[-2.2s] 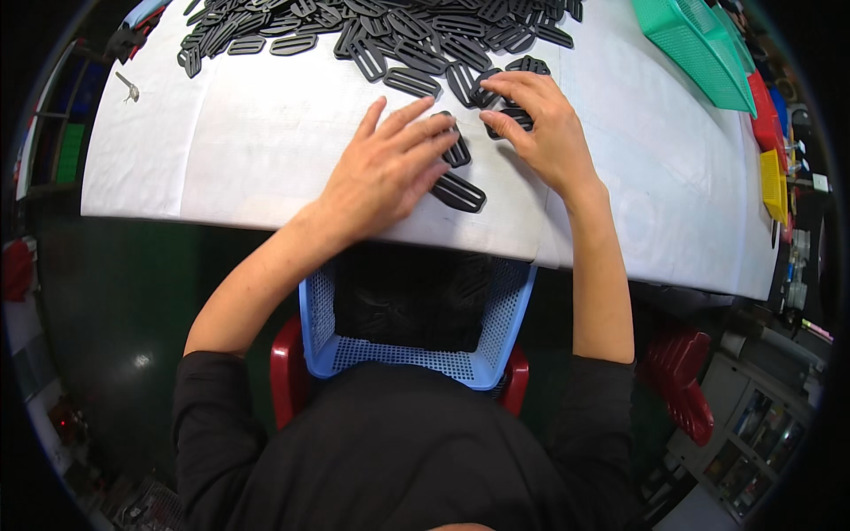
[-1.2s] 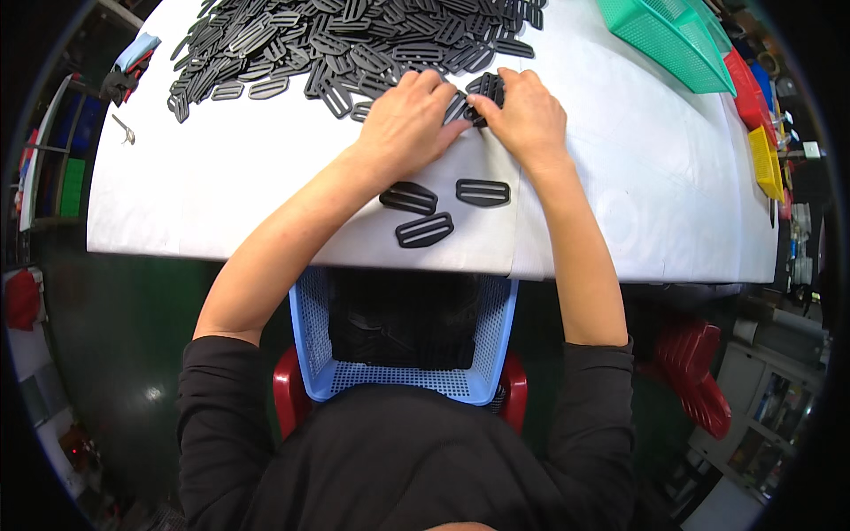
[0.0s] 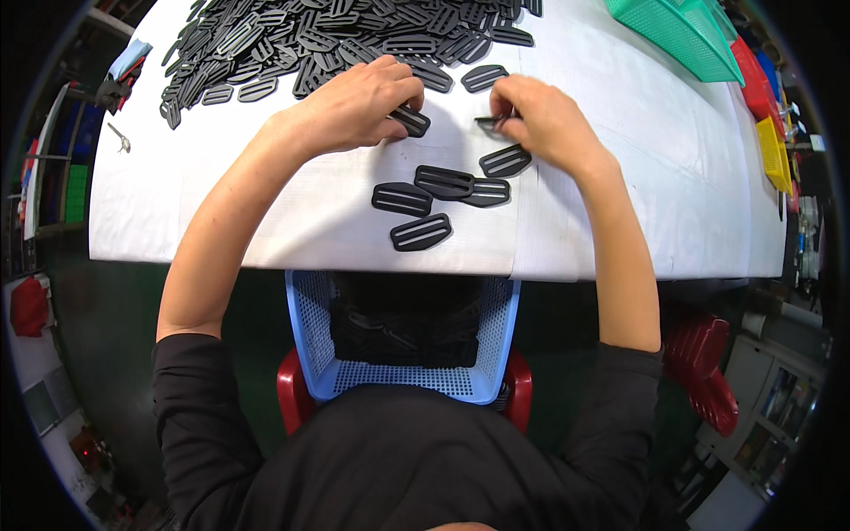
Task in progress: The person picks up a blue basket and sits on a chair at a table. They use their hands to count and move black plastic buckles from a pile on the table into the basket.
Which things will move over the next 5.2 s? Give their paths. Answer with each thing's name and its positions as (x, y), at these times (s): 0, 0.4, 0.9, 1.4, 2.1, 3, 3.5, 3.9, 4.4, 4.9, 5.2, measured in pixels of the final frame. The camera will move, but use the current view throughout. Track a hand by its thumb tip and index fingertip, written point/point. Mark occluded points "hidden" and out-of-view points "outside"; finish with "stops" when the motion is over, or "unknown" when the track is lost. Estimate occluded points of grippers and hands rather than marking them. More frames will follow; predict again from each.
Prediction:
black plastic buckle: (444, 181) (444, 181) (444, 181) (444, 181) (444, 181) (444, 181) (462, 204) hidden hidden hidden hidden
black plastic buckle: (491, 126) (476, 159) (476, 159) (476, 159) hidden hidden hidden hidden hidden hidden hidden
black plastic buckle: (408, 121) (430, 156) (420, 159) (420, 159) (420, 159) hidden hidden hidden hidden hidden hidden
black plastic buckle: (483, 78) (489, 79) (457, 121) (478, 127) hidden hidden hidden hidden hidden hidden hidden
black plastic buckle: hidden hidden hidden (367, 124) (367, 124) (321, 143) (382, 149) hidden hidden hidden hidden
black plastic buckle: (428, 76) (428, 76) (428, 76) (428, 76) (393, 123) (360, 126) (396, 121) hidden hidden hidden hidden
black plastic buckle: hidden hidden hidden hidden hidden hidden (421, 100) (400, 113) (414, 108) (425, 110) hidden
left hand: (400, 125)/(413, 104) (435, 160)/(426, 142) (452, 92)/(449, 106) (354, 94)/(363, 67) (325, 92)/(328, 77) (325, 144)/(313, 129) (386, 162)/(381, 108) (394, 241)/(398, 207) (339, 86)/(335, 63) (407, 106)/(416, 75) (371, 146)/(385, 122)
right hand: (497, 128)/(499, 112) (494, 88)/(495, 67) (462, 126)/(467, 121) (449, 97)/(460, 83) (393, 129)/(402, 109) (356, 148)/(364, 123) (431, 148)/(445, 102) (408, 253)/(415, 223) (410, 149)/(418, 110) (426, 144)/(436, 91) (462, 172)/(466, 134)

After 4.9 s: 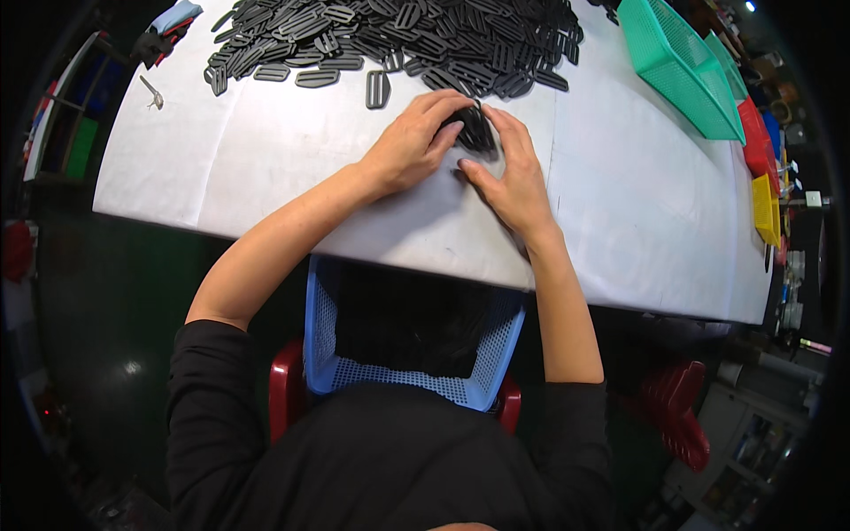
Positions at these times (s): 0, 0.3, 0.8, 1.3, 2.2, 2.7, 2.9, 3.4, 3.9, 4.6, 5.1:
black plastic buckle: hidden (457, 179) (447, 201) (431, 220) stops
black plastic buckle: hidden (489, 177) (481, 209) (479, 253) stops
black plastic buckle: hidden hidden (511, 180) (497, 199) (485, 225) stops
black plastic buckle: hidden (459, 153) (459, 153) (466, 160) (443, 185) stops
black plastic buckle: hidden (476, 138) (476, 138) (476, 138) (480, 139) (472, 174) stops
black plastic buckle: hidden hidden hidden hidden hidden hidden hidden (477, 102) (404, 186) stops
black plastic buckle: hidden hidden hidden hidden hidden hidden hidden (509, 115) (514, 122) (499, 165) (499, 165)
black plastic buckle: hidden hidden hidden hidden hidden hidden hidden hidden (448, 102) (447, 140) (447, 140)
left hand: (456, 125)/(469, 99) (422, 155)/(439, 135) (430, 201)/(439, 185) (445, 167)/(467, 151) (452, 153)/(463, 138) (465, 144)/(470, 132) (472, 89)/(481, 66) (455, 105)/(464, 96) (445, 110)/(448, 91) (448, 103)/(453, 88) (439, 101)/(434, 88)
right hand: (467, 163)/(484, 117) (493, 194)/(503, 161) (483, 213)/(486, 199) (502, 220)/(508, 201) (557, 174)/(564, 160) (532, 179)/(530, 163) (517, 105)/(514, 84) (509, 120)/(505, 108) (522, 129)/(515, 119) (516, 116)/(512, 106) (533, 99)/(540, 86)

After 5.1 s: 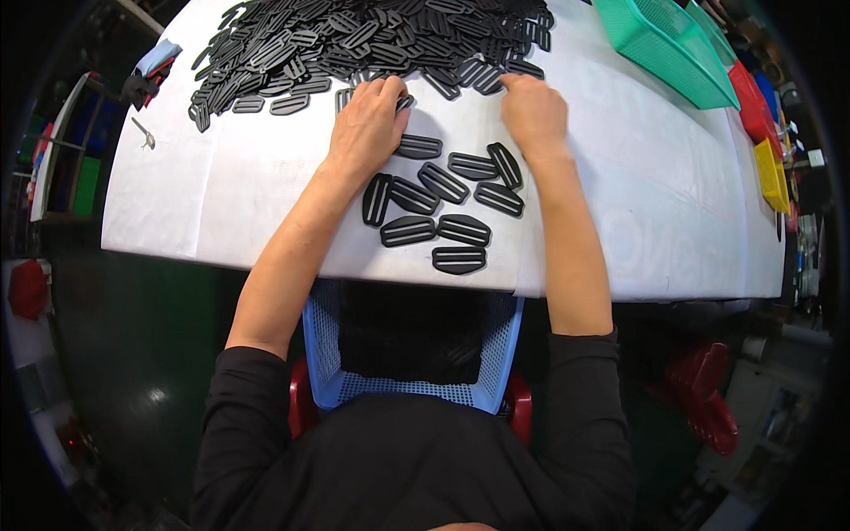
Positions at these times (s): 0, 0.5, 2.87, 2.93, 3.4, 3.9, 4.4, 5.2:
black plastic buckle: (402, 102) (409, 127) hidden hidden hidden hidden hidden hidden
black plastic buckle: hidden hidden (382, 208) (382, 208) (394, 200) (370, 244) stops
black plastic buckle: hidden hidden hidden (400, 174) (396, 179) (423, 241) stops
left hand: (408, 110)/(401, 98) (401, 111)/(411, 102) (359, 137)/(374, 114) (357, 150)/(365, 126) (388, 221)/(388, 195) (379, 181)/(380, 155) (373, 172)/(377, 158) (330, 113)/(330, 92)
right hand: (505, 93)/(511, 79) (522, 110)/(528, 95) (406, 198)/(419, 147) (432, 185)/(446, 144) (415, 189)/(404, 172) (424, 178)/(427, 153) (426, 157)/(423, 131) (392, 138)/(397, 139)

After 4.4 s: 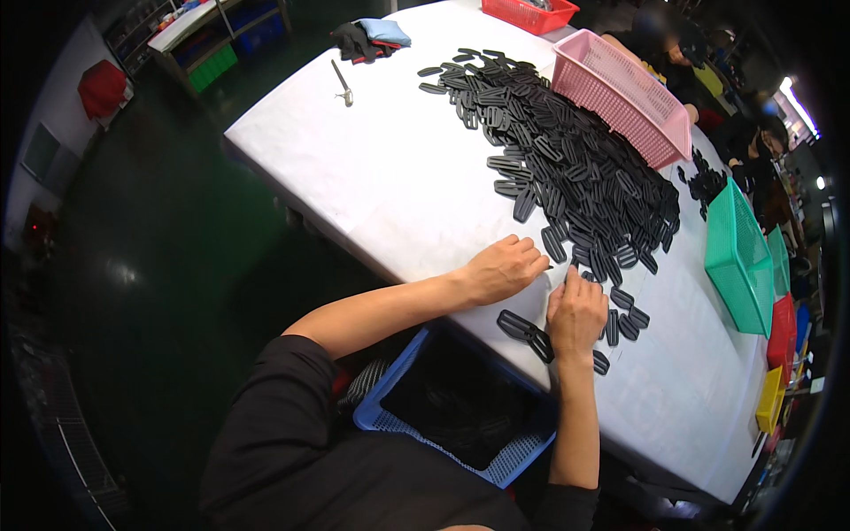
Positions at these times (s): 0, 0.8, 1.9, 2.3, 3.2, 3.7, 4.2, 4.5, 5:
black plastic buckle: hidden (555, 250) (552, 302) (537, 329) hidden hidden hidden hidden hidden
black plastic buckle: (599, 361) (599, 361) (598, 360) (598, 360) (559, 378) stops
black plastic buckle: hidden hidden hidden hidden (611, 302) (556, 351) stops
black plastic buckle: hidden hidden hidden hidden (613, 329) (586, 350) (580, 360) stops
black plastic buckle: hidden hidden hidden hidden hidden (605, 300) (580, 324) (560, 334) (560, 334)
black plastic buckle: hidden hidden hidden hidden hidden (622, 335) (633, 328) (607, 360) (607, 360)
black plastic buckle: hidden hidden hidden hidden (647, 332) (647, 332) (647, 332) (650, 326) (609, 345)
black plastic buckle: hidden hidden hidden hidden (622, 297) (622, 297) (622, 297) (622, 297) (589, 325)
left hand: (528, 276)/(536, 268) (519, 209)/(527, 193) (530, 301)/(550, 278) (516, 384)/(541, 381) (587, 295)/(597, 290) (585, 302)/(606, 294) (560, 324)/(575, 316) (593, 310)/(602, 302) (587, 316)/(593, 311)
right hand: (566, 288)/(576, 270) (557, 262)/(557, 264) (578, 298)/(578, 286) (600, 367)/(610, 352) (589, 333)/(606, 326) (592, 348)/(597, 342) (615, 341)/(625, 337) (624, 339)/(633, 330) (615, 342)/(618, 333)

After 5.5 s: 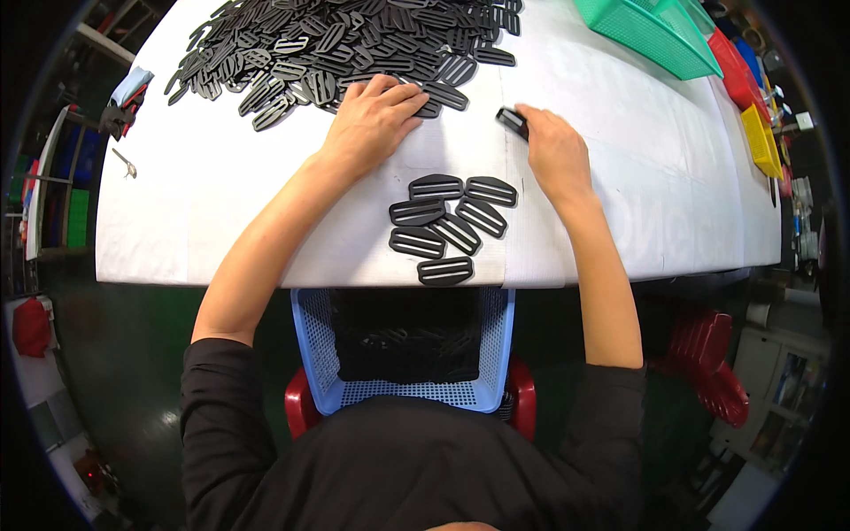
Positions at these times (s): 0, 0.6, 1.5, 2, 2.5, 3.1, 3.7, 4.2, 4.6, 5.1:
black plastic buckle: (513, 122) (494, 163) (494, 163) (494, 163) (494, 163) hidden hidden hidden hidden hidden
black plastic buckle: (420, 106) (430, 170) (430, 170) (430, 170) (430, 170) (430, 175) hidden hidden hidden hidden
black plastic buckle: hidden (461, 94) (451, 147) (451, 147) (451, 147) hidden hidden hidden hidden hidden
black plastic buckle: hidden (404, 107) (422, 148) (407, 156) (407, 156) hidden hidden hidden hidden hidden
black plastic buckle: hidden hidden (462, 88) (466, 114) (464, 112) hidden hidden hidden hidden hidden
left hand: (414, 122)/(425, 94) (403, 124)/(401, 101) (410, 153)/(413, 135) (381, 105)/(380, 86) (383, 84)/(379, 74) (426, 151)/(435, 115) (389, 285)/(405, 260) (366, 94)/(369, 71) (384, 53)/(370, 32) (387, 163)/(390, 131)
right hand: (528, 129)/(517, 116) (479, 104)/(478, 103) (473, 96)/(466, 85) (478, 108)/(475, 98) (469, 111)/(470, 98) (447, 155)/(450, 116) (425, 300)/(420, 265) (465, 76)/(469, 55) (389, 41)/(397, 17) (397, 144)/(391, 117)

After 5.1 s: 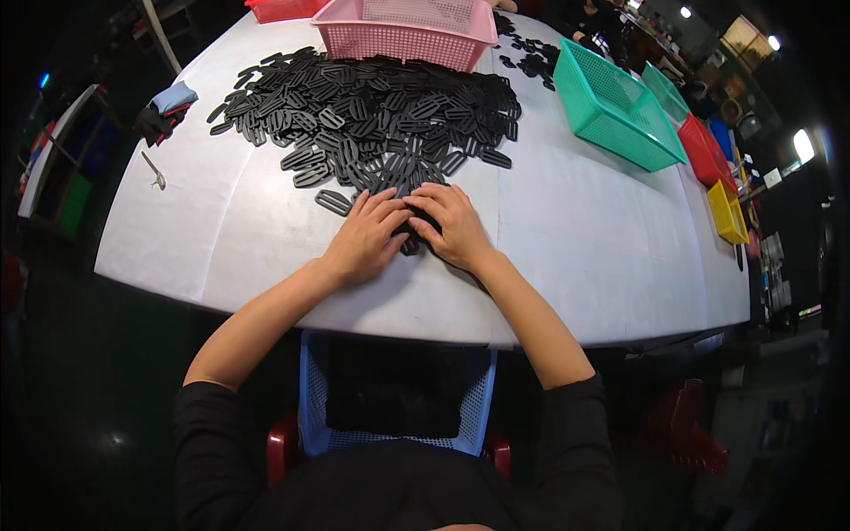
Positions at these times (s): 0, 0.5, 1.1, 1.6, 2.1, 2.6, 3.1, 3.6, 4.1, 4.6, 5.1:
black plastic buckle: hidden (404, 293) (396, 287) (400, 310) stops
black plastic buckle: hidden (456, 302) (475, 302) (462, 322) stops
black plastic buckle: hidden (407, 256) (407, 256) (413, 255) (390, 282) stops
black plastic buckle: hidden (446, 276) (446, 276) (450, 276) (449, 295) (447, 312) stops
black plastic buckle: hidden (436, 265) (436, 265) (436, 265) (436, 265) (437, 269) (441, 271) (435, 286) stops
black plastic buckle: hidden (419, 236) (419, 236) (419, 236) (419, 236) (424, 236) (410, 252) hidden hidden hidden hidden
black plastic buckle: hidden hidden hidden hidden hidden hidden hidden (479, 263) (479, 290) stops
black plastic buckle: hidden hidden (452, 231) (452, 231) (452, 231) (452, 231) (452, 231) (466, 233) (450, 264) stops
black plastic buckle: hidden hidden hidden hidden hidden hidden hidden (482, 232) (481, 238) (477, 231) (465, 239)
black plastic buckle: hidden hidden hidden hidden hidden hidden hidden (497, 235) (503, 228) (501, 231) (514, 247)
left hand: (402, 240)/(408, 213) (378, 274)/(383, 250) (386, 302)/(393, 278) (400, 272)/(409, 247) (386, 253)/(392, 234) (414, 238)/(417, 228) (412, 239)/(415, 226) (451, 239)/(457, 225) (477, 247)/(478, 225) (462, 235)/(473, 219) (407, 244)/(421, 226)
right hand: (412, 225)/(410, 201) (451, 277)/(457, 252) (480, 316)/(483, 292) (461, 288)/(468, 263) (462, 311)/(470, 292) (447, 276)/(456, 256) (445, 284)/(453, 266) (482, 281)/(493, 265) (503, 233)/(514, 216) (499, 241)/(506, 223) (503, 243)/(516, 219)

